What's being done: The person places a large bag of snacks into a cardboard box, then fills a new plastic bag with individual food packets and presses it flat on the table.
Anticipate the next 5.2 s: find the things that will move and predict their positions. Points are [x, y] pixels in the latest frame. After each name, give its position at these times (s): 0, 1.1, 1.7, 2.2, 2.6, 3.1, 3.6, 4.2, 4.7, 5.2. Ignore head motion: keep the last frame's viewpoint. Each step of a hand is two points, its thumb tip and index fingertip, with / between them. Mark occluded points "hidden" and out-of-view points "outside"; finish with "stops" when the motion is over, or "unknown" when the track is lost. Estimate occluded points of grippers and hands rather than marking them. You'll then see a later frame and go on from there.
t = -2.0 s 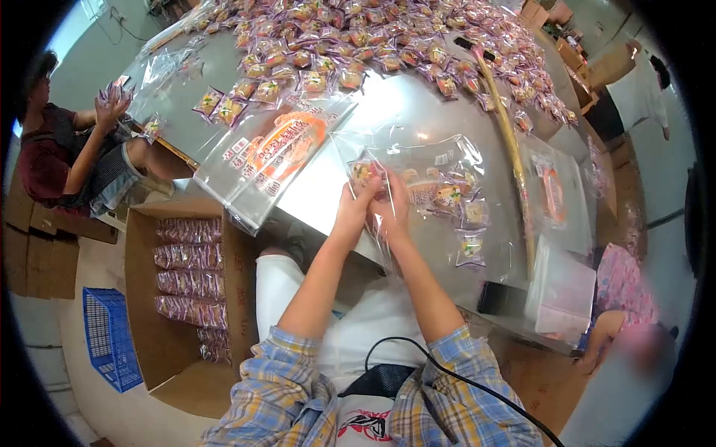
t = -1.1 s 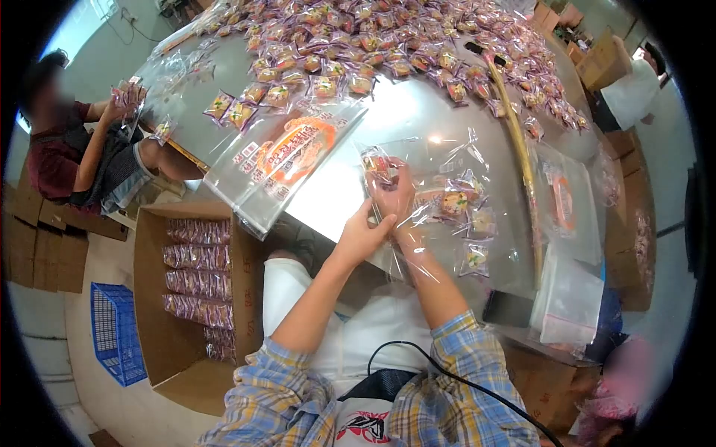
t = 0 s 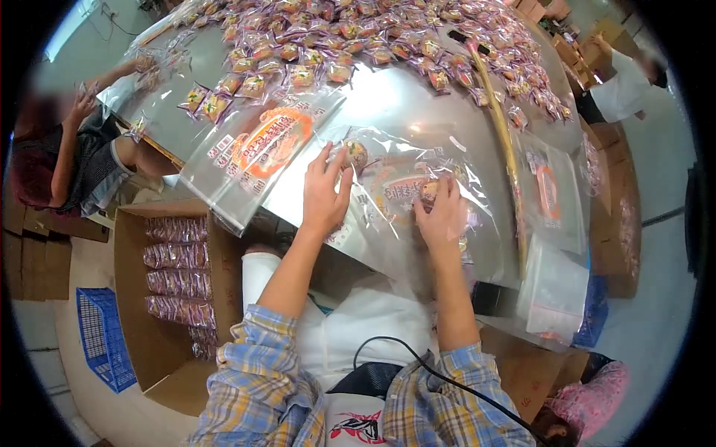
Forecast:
purple-edged snack packet: [355, 155] [351, 149] [341, 150] [341, 149] [339, 146] [333, 146] [333, 145] [333, 150] hidden hidden
purple-edged snack packet: [431, 194] [382, 151] [362, 148] [366, 159] [363, 144] [355, 142] [354, 142] [354, 147] hidden hidden
purple-edged snack packet: [449, 176] [449, 176] [449, 176] [449, 176] [449, 176] [449, 176] [449, 176] [449, 176] [449, 176] [430, 175]
left hand: [350, 171]/[343, 150] [352, 171]/[341, 147] [349, 170]/[329, 141] [346, 167]/[326, 142] [354, 173]/[335, 140] [348, 171]/[330, 148] [346, 169]/[327, 145] [346, 171]/[317, 142] [354, 163]/[355, 138] [356, 163]/[351, 135]
right hand: [422, 198]/[441, 173] [368, 161]/[386, 140] [355, 160]/[367, 138] [348, 166]/[355, 147] [345, 160]/[365, 136] [349, 160]/[367, 142] [345, 168]/[366, 142] [348, 169]/[363, 146] [354, 172]/[357, 154] [422, 193]/[430, 165]

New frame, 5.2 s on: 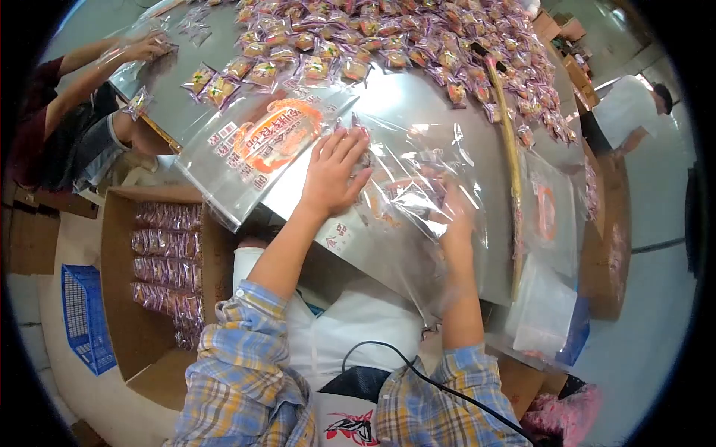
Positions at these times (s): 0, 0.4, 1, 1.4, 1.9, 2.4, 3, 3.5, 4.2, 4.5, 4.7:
purple-edged snack packet: hidden hidden [343, 137] [344, 139] [345, 136] [349, 140] [348, 137] [361, 136] [364, 149] [360, 140] [363, 135]
purple-edged snack packet: [439, 188] [404, 165] [385, 137] [391, 144] stops
purple-edged snack packet: [451, 257] [451, 257] [451, 257] [451, 257] [451, 257] [447, 242] [415, 172] [457, 277] hidden hidden hidden
purple-edged snack packet: [458, 220] [458, 220] [458, 220] [458, 220] [458, 220] [458, 220] [458, 220] [458, 220] [458, 220] [461, 191] [459, 185]
left hand: [367, 169]/[366, 139] [366, 170]/[364, 140] [367, 165]/[340, 122] [362, 166]/[331, 125] [356, 158]/[334, 123] [354, 153]/[329, 125] [352, 151]/[337, 128] [357, 151]/[341, 131] [355, 156]/[342, 135] [357, 153]/[341, 131] [359, 152]/[341, 130]
right hand: [429, 205]/[440, 178] [395, 175]/[414, 154] [382, 154]/[396, 140] [385, 173]/[400, 151] [411, 223]/[424, 191] [431, 241]/[453, 223] [401, 189]/[419, 151] [452, 279]/[451, 262] [437, 344]/[449, 319] [440, 207]/[472, 192] [450, 187]/[470, 179]

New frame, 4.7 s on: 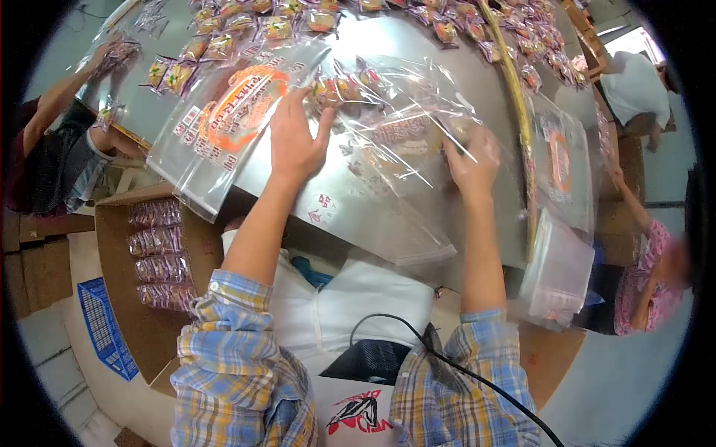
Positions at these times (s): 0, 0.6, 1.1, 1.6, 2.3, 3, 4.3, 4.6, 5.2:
clear printed plastic bag: [397, 151] [401, 165] [394, 190] [367, 225] [365, 230] [381, 204] [371, 205] [370, 201] [370, 195]
purple-edged snack packet: [324, 92] [315, 119] [315, 119] [315, 119] [315, 119] [315, 119] [300, 130] [297, 125] [297, 122]
purple-edged snack packet: [348, 89] [348, 89] [348, 89] [348, 89] [348, 89] [348, 89] [328, 124] [328, 124] [323, 118]
purple-edged snack packet: [370, 85] [370, 85] [370, 85] [370, 85] [370, 85] [370, 85] [357, 139] [358, 142] [345, 123]
purple-edged snack packet: [459, 134] [422, 212] [386, 228] [418, 187] [430, 151] [399, 149] [398, 138] [390, 145] [370, 134]
left hand: [330, 111]/[307, 90] [351, 230]/[320, 205] [350, 279]/[341, 267] [285, 299]/[273, 291] [274, 308]/[261, 310] [375, 187]/[359, 155] [329, 143]/[330, 114] [338, 150]/[340, 130] [350, 148]/[353, 122]
right hand: [447, 137]/[471, 127] [415, 229]/[439, 202] [373, 249]/[387, 215] [410, 206]/[418, 164] [410, 164]/[435, 131] [373, 164]/[422, 134] [392, 153]/[408, 138] [384, 161]/[401, 136] [379, 171]/[382, 134]

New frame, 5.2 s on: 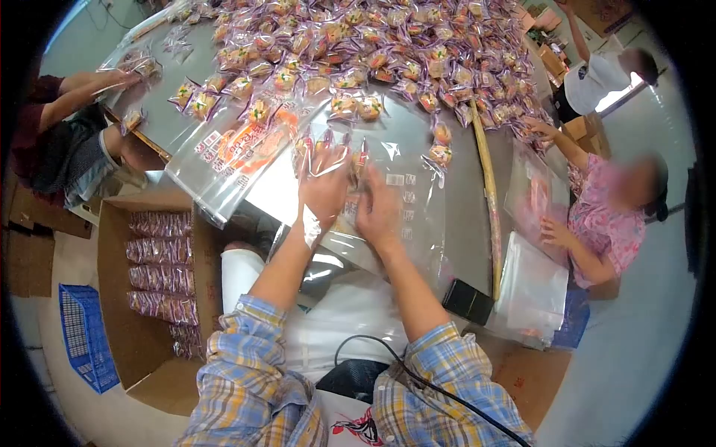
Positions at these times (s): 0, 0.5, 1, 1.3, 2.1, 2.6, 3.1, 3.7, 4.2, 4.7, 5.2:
purple-edged snack packet: [360, 165] [358, 156] [361, 155] [369, 154] [359, 151] stops
purple-edged snack packet: [439, 156] [439, 156] [439, 156] [439, 156] [439, 156] [439, 156] [441, 151] [340, 309] [387, 234] [377, 239] [401, 188]
left hand: [344, 175]/[348, 155] [357, 176]/[359, 151] [363, 177]/[364, 148] [369, 180]/[368, 154] [359, 181]/[356, 151] [358, 182]/[362, 152] [354, 179]/[355, 150] [356, 182]/[356, 153] [355, 181]/[355, 156] [355, 182]/[354, 157] [360, 190]/[357, 153]
right hand: [366, 195]/[369, 165] [355, 235]/[363, 206] [438, 161]/[450, 151] [352, 303]/[352, 278] [390, 263]/[410, 237] [363, 284]/[368, 249] [437, 155]/[454, 141] [338, 327]/[347, 292] [368, 245]/[384, 225] [374, 242]/[379, 232] [387, 181]/[407, 175]

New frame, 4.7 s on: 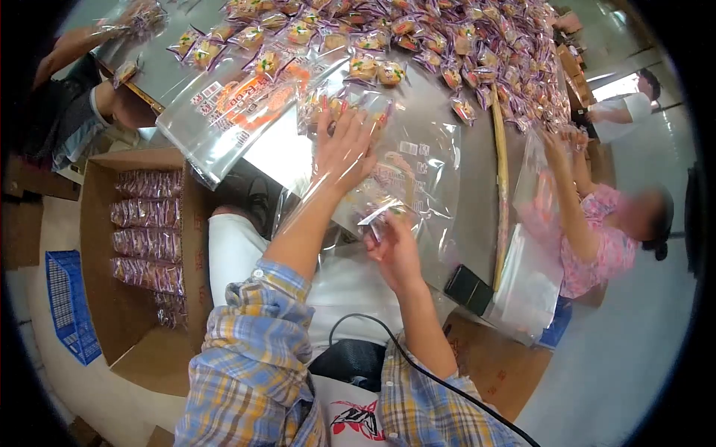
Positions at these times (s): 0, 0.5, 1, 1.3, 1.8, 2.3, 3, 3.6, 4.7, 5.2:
purple-edged snack packet: [386, 215] [418, 163] [397, 135] [395, 130] [400, 127] [395, 128] [397, 125] [398, 122] [396, 126] [396, 130]
purple-edged snack packet: [390, 73] [390, 73] [390, 73] [390, 73] [390, 73] [390, 73] [387, 73] [458, 80] [411, 171] [428, 153]
purple-edged snack packet: [362, 68] [362, 68] [362, 68] [362, 68] [362, 68] [362, 68] [361, 69] [439, 75] [451, 111] [451, 111]
left hand: [370, 150]/[373, 123] [374, 160]/[377, 119] [376, 151]/[380, 122] [371, 143]/[379, 116] [385, 153]/[400, 127] [382, 149]/[401, 124] [380, 148]/[397, 131] [384, 151]/[396, 130] [391, 160]/[398, 134] [386, 155]/[398, 135]
right hand: [386, 218]/[390, 207] [405, 153]/[426, 149] [392, 146]/[409, 135] [393, 145]/[407, 132] [392, 146]/[411, 130] [387, 152]/[405, 131] [370, 64]/[398, 44] [445, 77]/[455, 73] [404, 178]/[429, 163] [417, 164]/[435, 146]

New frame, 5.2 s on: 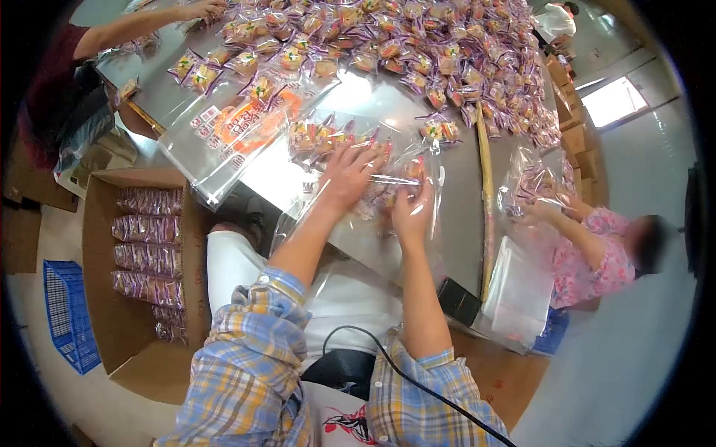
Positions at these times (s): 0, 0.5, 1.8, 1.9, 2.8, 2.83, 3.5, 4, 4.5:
purple-edged snack packet: [343, 142] [343, 145] [339, 144] [337, 141] [320, 146] stops
purple-edged snack packet: [364, 146] [362, 147] [357, 141] [355, 139] [338, 142] stops
purple-edged snack packet: [381, 152] [381, 152] [377, 137] [375, 136] [360, 140] stops
purple-edged snack packet: [412, 173] [411, 163] [400, 150] [400, 149] [403, 163] [403, 164] [406, 172] [403, 168] [395, 155]
right hand: [401, 185]/[419, 167] [399, 174]/[417, 151] [395, 167]/[406, 142] [392, 169]/[403, 142] [397, 172]/[417, 155] [396, 173]/[416, 155] [399, 170]/[409, 171] [394, 165]/[415, 159] [403, 273]/[417, 267]

